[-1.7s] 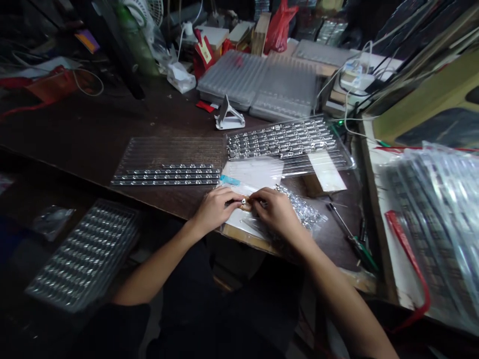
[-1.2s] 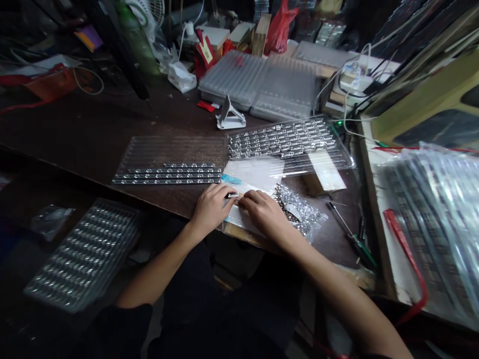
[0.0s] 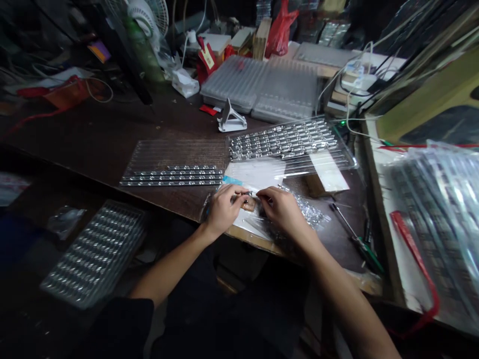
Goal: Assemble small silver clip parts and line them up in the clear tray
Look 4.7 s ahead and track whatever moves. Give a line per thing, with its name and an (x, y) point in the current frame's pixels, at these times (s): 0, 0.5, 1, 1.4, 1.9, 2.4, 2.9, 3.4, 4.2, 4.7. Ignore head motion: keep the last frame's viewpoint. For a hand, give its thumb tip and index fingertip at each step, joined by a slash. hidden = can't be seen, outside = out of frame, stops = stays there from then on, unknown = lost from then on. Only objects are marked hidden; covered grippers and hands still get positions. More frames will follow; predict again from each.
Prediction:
small silver clip: (250, 193) (216, 164) hidden hidden hidden hidden hidden hidden hidden hidden
small silver clip: hidden hidden hidden hidden (287, 158) (247, 201) (237, 191) (247, 196) (253, 200) (218, 162)
left hand: (246, 197)/(247, 196) (214, 163)/(214, 162) (209, 165)/(210, 167) (255, 158)/(258, 157) (286, 161)/(286, 159) (243, 201)/(244, 200) (236, 195)/(237, 195) (244, 198)/(245, 196) (250, 202)/(251, 203) (214, 163)/(215, 162)
right hand: (261, 199)/(255, 198) (248, 208)/(242, 208) (264, 203)/(261, 199) (268, 210)/(262, 212) (269, 197)/(262, 197) (259, 203)/(251, 201) (251, 201)/(245, 202) (260, 211)/(259, 206) (268, 197)/(257, 196) (247, 207)/(244, 207)

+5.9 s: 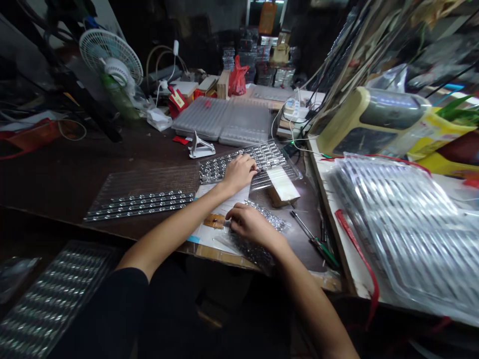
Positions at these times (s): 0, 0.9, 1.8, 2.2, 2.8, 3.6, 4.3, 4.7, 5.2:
small silver clip: hidden (213, 217) (205, 214) (206, 214) (220, 217) (186, 187) hidden hidden hidden
left hand: (255, 172)/(254, 171) (209, 218)/(211, 217) (202, 215)/(205, 214) (204, 216)/(205, 213) (219, 218)/(219, 218) (184, 191)/(187, 186) (184, 185)/(185, 187) (252, 168)/(255, 166) (263, 170)/(261, 169)
right hand: (233, 222)/(225, 221) (228, 218)/(219, 219) (214, 221)/(212, 224) (212, 225)/(207, 226) (230, 228)/(227, 229) (215, 222)/(209, 223) (233, 224)/(232, 223) (235, 225)/(233, 225) (233, 225)/(230, 224)

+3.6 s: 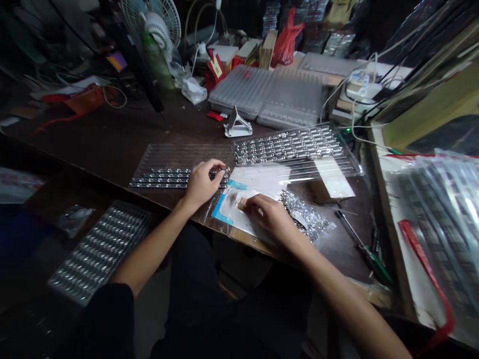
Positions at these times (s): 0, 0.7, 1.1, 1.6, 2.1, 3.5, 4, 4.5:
small silver clip: hidden hidden hidden hidden (307, 162) (249, 203) (243, 199) (260, 205)
left hand: (223, 172)/(226, 167) (221, 165)/(221, 167) (302, 156)/(306, 154) (314, 160)/(311, 158) (301, 167)/(306, 162) (244, 201)/(248, 200) (243, 202)/(245, 198) (256, 207)/(256, 205)
right hand: (253, 209)/(246, 209) (271, 215)/(269, 213) (274, 216)/(271, 215) (272, 216)/(269, 214) (273, 207)/(263, 205) (259, 205)/(254, 204) (259, 209)/(256, 204) (271, 213)/(268, 213)

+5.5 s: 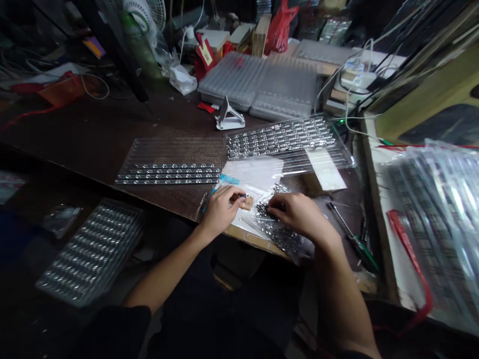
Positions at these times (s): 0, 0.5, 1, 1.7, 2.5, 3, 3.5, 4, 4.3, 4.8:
small silver clip: (246, 195) (221, 173) (222, 162) hidden hidden hidden hidden hidden hidden hidden
left hand: (242, 197)/(244, 196) (219, 176)/(221, 171) (218, 163)/(219, 161) (211, 162)/(211, 165) (321, 146)/(319, 146) (323, 145)/(320, 144) (243, 191)/(242, 189) (242, 200)/(241, 199) (239, 197)/(239, 196) (236, 196)/(237, 193)
right hand: (271, 209)/(269, 209) (245, 202)/(239, 201) (249, 198)/(244, 194) (261, 203)/(258, 199) (265, 205)/(261, 204) (262, 205)/(258, 204) (263, 194)/(256, 193) (258, 197)/(255, 197) (251, 200)/(247, 199) (247, 204)/(243, 201)

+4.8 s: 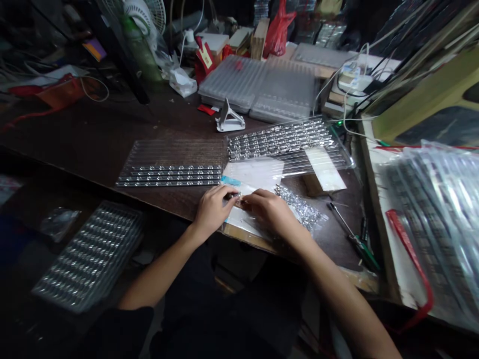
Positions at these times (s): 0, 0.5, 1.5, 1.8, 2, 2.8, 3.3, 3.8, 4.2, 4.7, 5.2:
small silver clip: (239, 196) (254, 200) (215, 158) (221, 161) (217, 163) (216, 164) (210, 163) (210, 161) (203, 166) (142, 167) (128, 163)
left hand: (238, 198)/(239, 194) (251, 201)/(250, 200) (211, 161)/(216, 156) (217, 162)/(222, 159) (215, 163)/(219, 161) (214, 163)/(217, 162) (210, 162)/(211, 163) (208, 162)/(211, 163) (200, 168)/(206, 162) (149, 173)/(143, 164) (125, 163)/(127, 161)
right hand: (249, 205)/(244, 202) (261, 205)/(260, 207) (257, 203)/(258, 200) (264, 204)/(264, 205) (262, 201)/(259, 200) (245, 206)/(242, 206) (244, 207)/(237, 204) (243, 204)/(234, 198) (245, 204)/(237, 198) stops

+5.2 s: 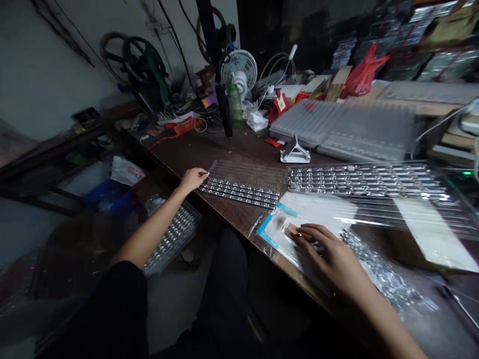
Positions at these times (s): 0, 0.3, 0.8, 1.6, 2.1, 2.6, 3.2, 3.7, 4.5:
small silver clip: hidden hidden hidden hidden hidden outside (299, 235) (301, 236) (302, 227)
left hand: (206, 174)/(207, 173) (203, 178)/(205, 176) (202, 175)/(209, 174) (298, 190)/(305, 189) (451, 207)/(450, 202) (461, 199)/outside (296, 232)/(298, 232) (297, 235)/(301, 235) (300, 230)/(301, 227)
right hand: (301, 238)/(293, 231) (300, 240)/(292, 234) (304, 238)/(297, 236) (329, 256)/(322, 254) (336, 247)/(322, 242) (339, 245)/(325, 238) (321, 239)/(312, 236) (313, 239)/(305, 237) (314, 248)/(315, 243)

